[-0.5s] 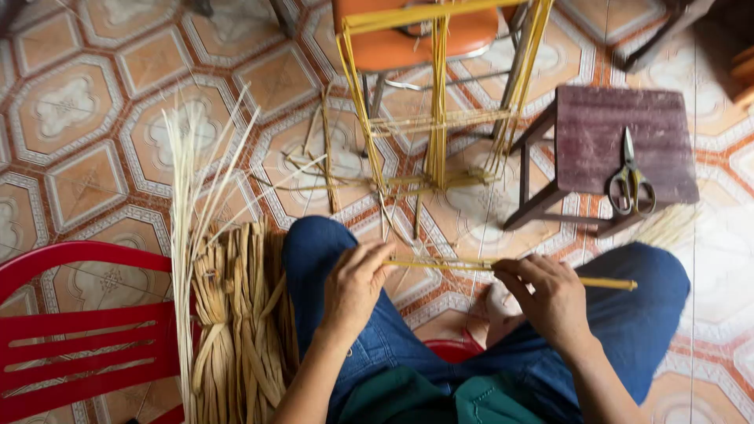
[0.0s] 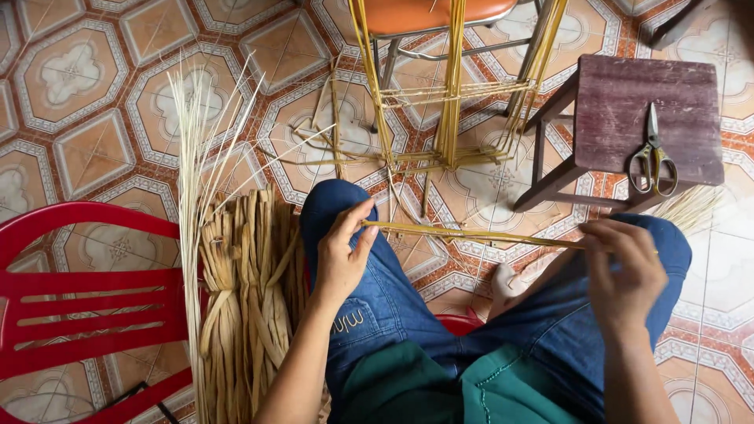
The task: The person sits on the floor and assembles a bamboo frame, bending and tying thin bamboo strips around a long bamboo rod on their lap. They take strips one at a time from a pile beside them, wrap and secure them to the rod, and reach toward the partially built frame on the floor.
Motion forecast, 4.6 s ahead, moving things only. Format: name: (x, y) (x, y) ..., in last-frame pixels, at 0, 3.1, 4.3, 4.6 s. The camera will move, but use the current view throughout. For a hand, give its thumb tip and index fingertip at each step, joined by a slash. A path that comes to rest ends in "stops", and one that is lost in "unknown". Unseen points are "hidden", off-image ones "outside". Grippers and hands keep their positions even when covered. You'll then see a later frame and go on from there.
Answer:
narrow yellow rod frame: (485, 236) (516, 232) (516, 249) (516, 249)
long flat tan fiber strip: hidden outside (365, 334) (364, 332)
left hand: (375, 226)/(370, 201) outside (498, 280)/(484, 275) (485, 273)/(478, 272)
right hand: (581, 240)/(581, 233) (613, 241)/(618, 230) (501, 275)/(498, 268) (492, 270)/(499, 265)

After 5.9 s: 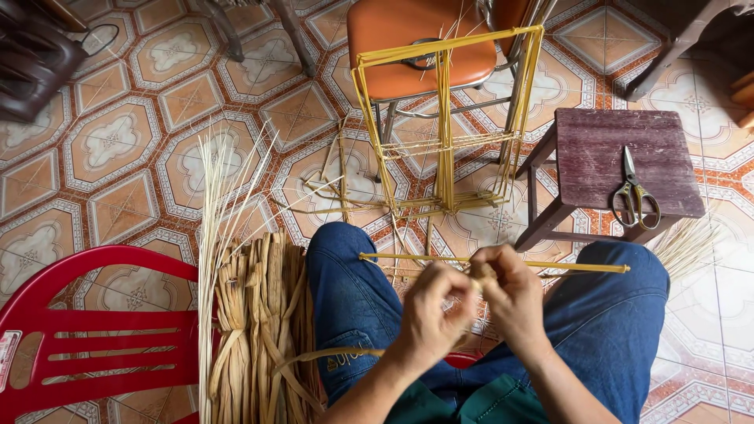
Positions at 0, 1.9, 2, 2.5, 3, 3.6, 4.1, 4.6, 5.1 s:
narrow yellow rod frame: (495, 261) (495, 261) (495, 261) (495, 261) (495, 261) (495, 261) (496, 265) (497, 275) (503, 276)
long flat tan fiber strip: (353, 351) (275, 336) (276, 304) (362, 294) (383, 283) (477, 272) (671, 305) (667, 321) (665, 322)
split tan fiber piece: hidden hidden hidden (640, 105) (596, 158) stops
left hand: (473, 283)/(459, 282) (7, 334)/(74, 357) (96, 287)/(179, 232) (314, 251)/(346, 245) (363, 254)/(371, 258) (478, 265)/(484, 255) (359, 258)/(362, 247) (371, 267)/(373, 252) (376, 271)/(379, 254)

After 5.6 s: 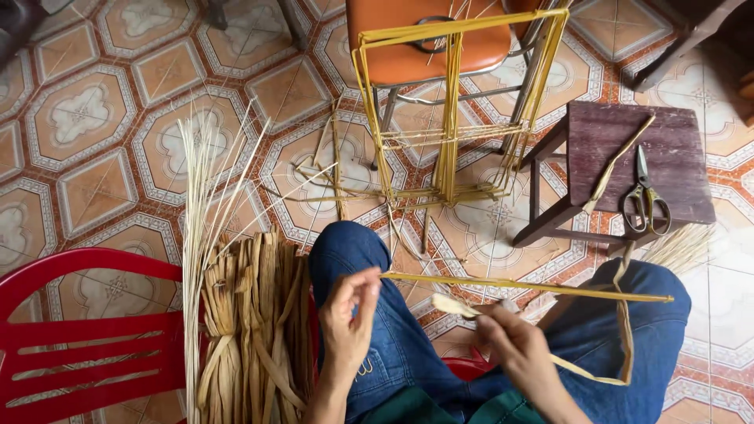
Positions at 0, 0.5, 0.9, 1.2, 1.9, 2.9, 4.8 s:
narrow yellow rod frame: (525, 286) (516, 279) (516, 279) (521, 283) (509, 282) (515, 282) (511, 272)
long flat tan fiber strip: (583, 373) (553, 363) (451, 335) (542, 343) (404, 289) (418, 287) (402, 215)
left hand: (373, 286)/(375, 270) (426, 319)/(419, 295) (383, 305)/(390, 299) (357, 275)/(360, 261) (352, 275)/(359, 270) (374, 277)/(366, 266) (368, 259)/(364, 269)
right hand: (486, 323)/(481, 329) (442, 323)/(438, 320) (484, 342)/(474, 344) (447, 302)/(447, 299) (418, 302)/(419, 296) (396, 249)/(379, 257) unknown

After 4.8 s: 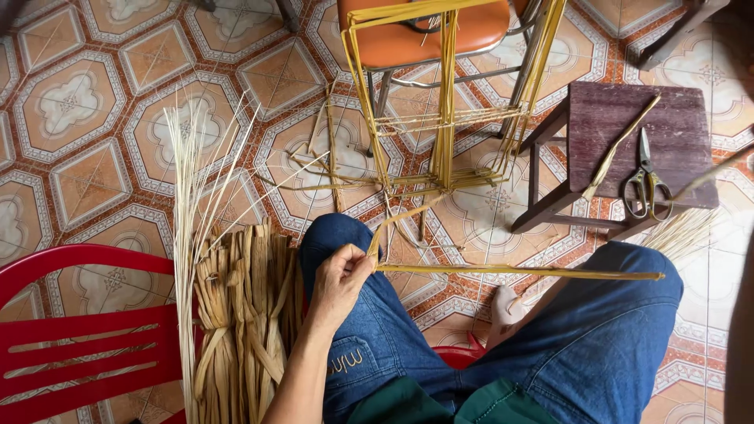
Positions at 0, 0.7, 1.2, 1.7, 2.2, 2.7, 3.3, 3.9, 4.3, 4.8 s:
narrow yellow rod frame: (518, 271) (534, 276) (522, 274) (535, 279) (536, 275) (517, 295) (528, 292) (525, 292) (506, 287) (516, 287)
long flat tan fiber strip: (406, 213) (390, 243) (394, 276) (456, 299) (390, 240) (410, 235) (410, 237) (395, 239) (384, 256) (384, 248)
left hand: (373, 258)/(368, 268) (382, 259)/(379, 268) (374, 277)/(367, 258) (385, 280)/(389, 264) (390, 261)/(392, 270) (387, 266)/(395, 273) (391, 264)/(397, 271) (386, 268)/(392, 272) (250, 284)/(247, 275) (195, 316)/(191, 317)

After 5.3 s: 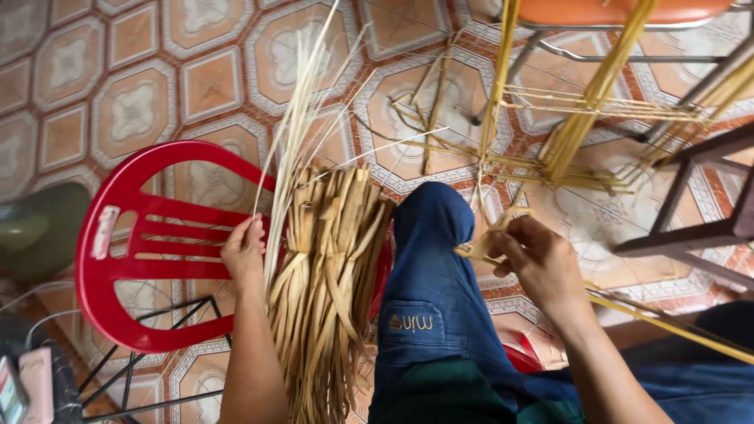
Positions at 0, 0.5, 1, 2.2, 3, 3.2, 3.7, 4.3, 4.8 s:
narrow yellow rod frame: (613, 305) (620, 305) (620, 305) (644, 313) (647, 318) (646, 316) (653, 322) (659, 321) (667, 329)
long flat tan fiber strip: (501, 226) (487, 219) (487, 219) (688, 215) (517, 247) (508, 268) (509, 306) (562, 202) (500, 280)
thin white bamboo strip: (269, 159) (253, 262) (577, 243) (423, 220) (613, 333) (568, 302) (598, 325) (604, 300) (607, 336)
left hand: (256, 222)/(254, 215) (352, 213)/(354, 198) (503, 267)/(506, 249) (647, 254)/(698, 254) (480, 262)/(483, 253) (487, 263)/(491, 255) (477, 266)/(490, 255) (496, 252)/(494, 250) (495, 259)/(496, 259)
right hand: (499, 236)/(497, 241) (532, 244)/(533, 235) (653, 276)/(658, 267) (525, 280)/(525, 266) (521, 264)/(524, 261) (509, 305)/(516, 288) (516, 309)/(504, 317) (545, 322)/(519, 307) (502, 295)/(498, 286)

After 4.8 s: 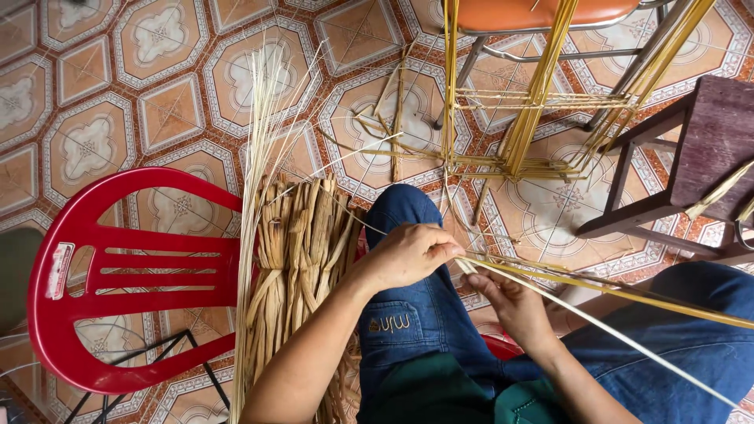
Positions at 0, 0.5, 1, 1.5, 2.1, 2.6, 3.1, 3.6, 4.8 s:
narrow yellow rod frame: (613, 291) (614, 285) (607, 284) (618, 290) (626, 291) (621, 287) (599, 284) (583, 278) (583, 278)
long flat tan fiber strip: (468, 269) (514, 315) (525, 208) (489, 254) (550, 304) (502, 212) (519, 191) (515, 200) (517, 200)
thin white bamboo strip: (565, 306) (490, 183) (486, 133) (496, 188) (478, 197) (472, 201) (493, 223) (509, 191) (525, 188)
thin white bamboo strip: hidden hidden hidden hidden hidden hidden hidden (270, 198) (170, 142)
left hand: (458, 248)/(460, 248) (474, 219)/(469, 224) (478, 247)/(462, 228) (478, 243)/(465, 228) (473, 260)/(476, 251) (485, 248)/(475, 253) (457, 230)/(459, 223) (278, 197)/(280, 194) (108, 61)/(118, 50)
right hand: (473, 284)/(468, 275) (514, 303)/(504, 310) (639, 220)/(586, 202) (479, 278)/(490, 247) (541, 286)/(522, 289) (515, 252)/(512, 244) (485, 236)/(493, 238) stops

